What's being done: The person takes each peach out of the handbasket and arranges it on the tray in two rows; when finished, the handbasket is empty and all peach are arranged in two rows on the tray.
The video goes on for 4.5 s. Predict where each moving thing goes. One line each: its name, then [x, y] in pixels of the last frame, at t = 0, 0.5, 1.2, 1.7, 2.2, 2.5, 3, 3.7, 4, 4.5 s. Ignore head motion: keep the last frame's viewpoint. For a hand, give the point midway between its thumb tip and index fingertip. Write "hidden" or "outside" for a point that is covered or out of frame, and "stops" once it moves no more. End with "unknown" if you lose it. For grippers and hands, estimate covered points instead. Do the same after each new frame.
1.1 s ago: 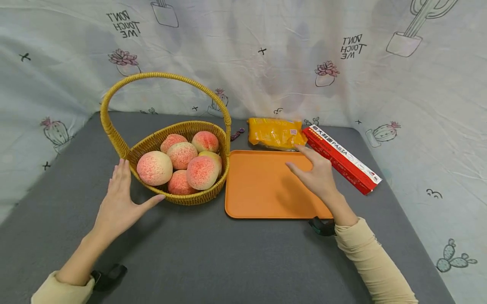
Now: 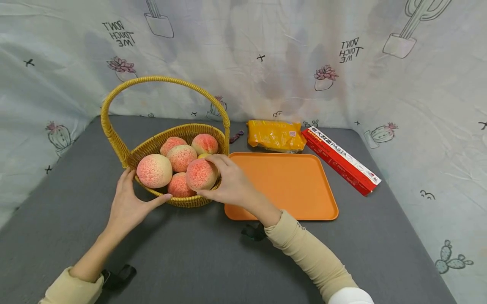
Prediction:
pink speckled peach: [201, 175] [201, 174] [215, 170] [241, 156] [247, 151] [246, 155] [247, 151] [241, 157] [241, 158] [237, 160]
right hand: [197, 176] [197, 176] [212, 170] [241, 154] [248, 149] [246, 153] [246, 149] [236, 155] [238, 157] [235, 148]

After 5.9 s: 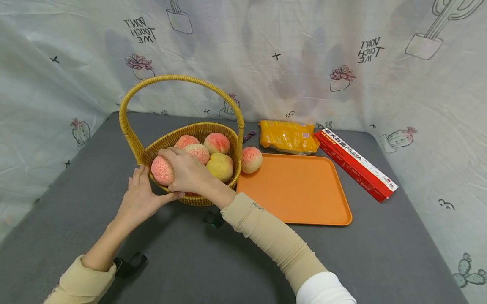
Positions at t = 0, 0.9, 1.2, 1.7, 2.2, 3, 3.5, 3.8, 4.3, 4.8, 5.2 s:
pink and cream speckled peach: [166, 170] [178, 155] [192, 152] [227, 151] [256, 150] [279, 154] [276, 158] stops
right hand: [158, 171] [173, 153] [190, 150] [226, 149] [255, 148] [278, 151] [275, 155] [274, 156] [273, 154] [273, 153] [267, 148]

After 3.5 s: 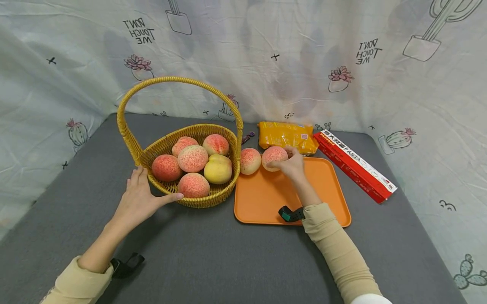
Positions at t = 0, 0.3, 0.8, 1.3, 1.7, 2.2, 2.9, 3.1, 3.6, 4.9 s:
yellow peach: [218, 170] [218, 170] [218, 170] [218, 170] [218, 170] [218, 170] [218, 170] [218, 170] [218, 169] [226, 159]
right hand: [274, 156] [273, 157] [272, 155] [272, 154] [266, 149] [252, 152] [245, 155] [238, 153] [209, 167] [225, 158]

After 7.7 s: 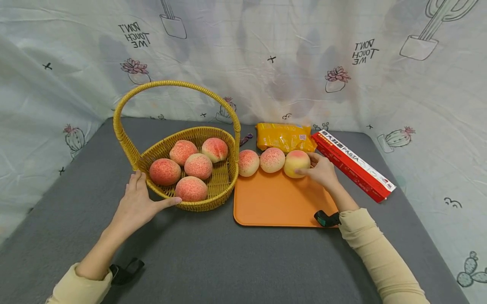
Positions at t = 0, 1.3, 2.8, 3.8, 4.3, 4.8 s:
reddish-pink speckled peach: [191, 190] [191, 190] [188, 189] [211, 171] [253, 164] [297, 162]
right hand: [300, 161] [276, 156] [182, 190] [211, 166] [258, 160] [302, 157]

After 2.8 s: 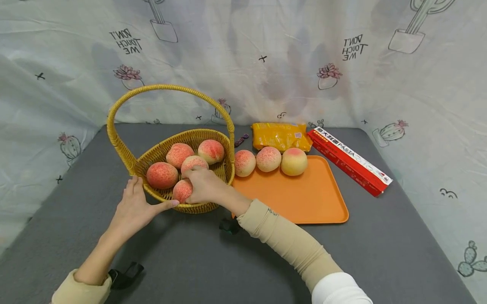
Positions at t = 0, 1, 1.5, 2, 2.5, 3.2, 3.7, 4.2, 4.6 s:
reddish-pink speckled peach: [186, 191] [207, 171] [249, 162] [292, 158] [327, 150] [317, 158] stops
right hand: [179, 192] [207, 166] [254, 158] [297, 153] [329, 147] [320, 154] [312, 145] [238, 162] [190, 172]

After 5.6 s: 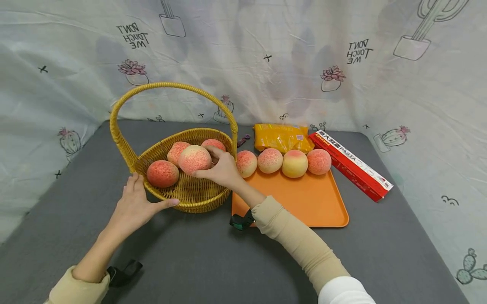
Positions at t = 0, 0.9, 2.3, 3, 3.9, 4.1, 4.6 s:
pink and cream speckled peach: [195, 160] [242, 168] [250, 199] [246, 192] stops
right hand: [194, 160] [243, 163] [246, 197] [242, 186] [237, 174] [222, 165] [201, 152]

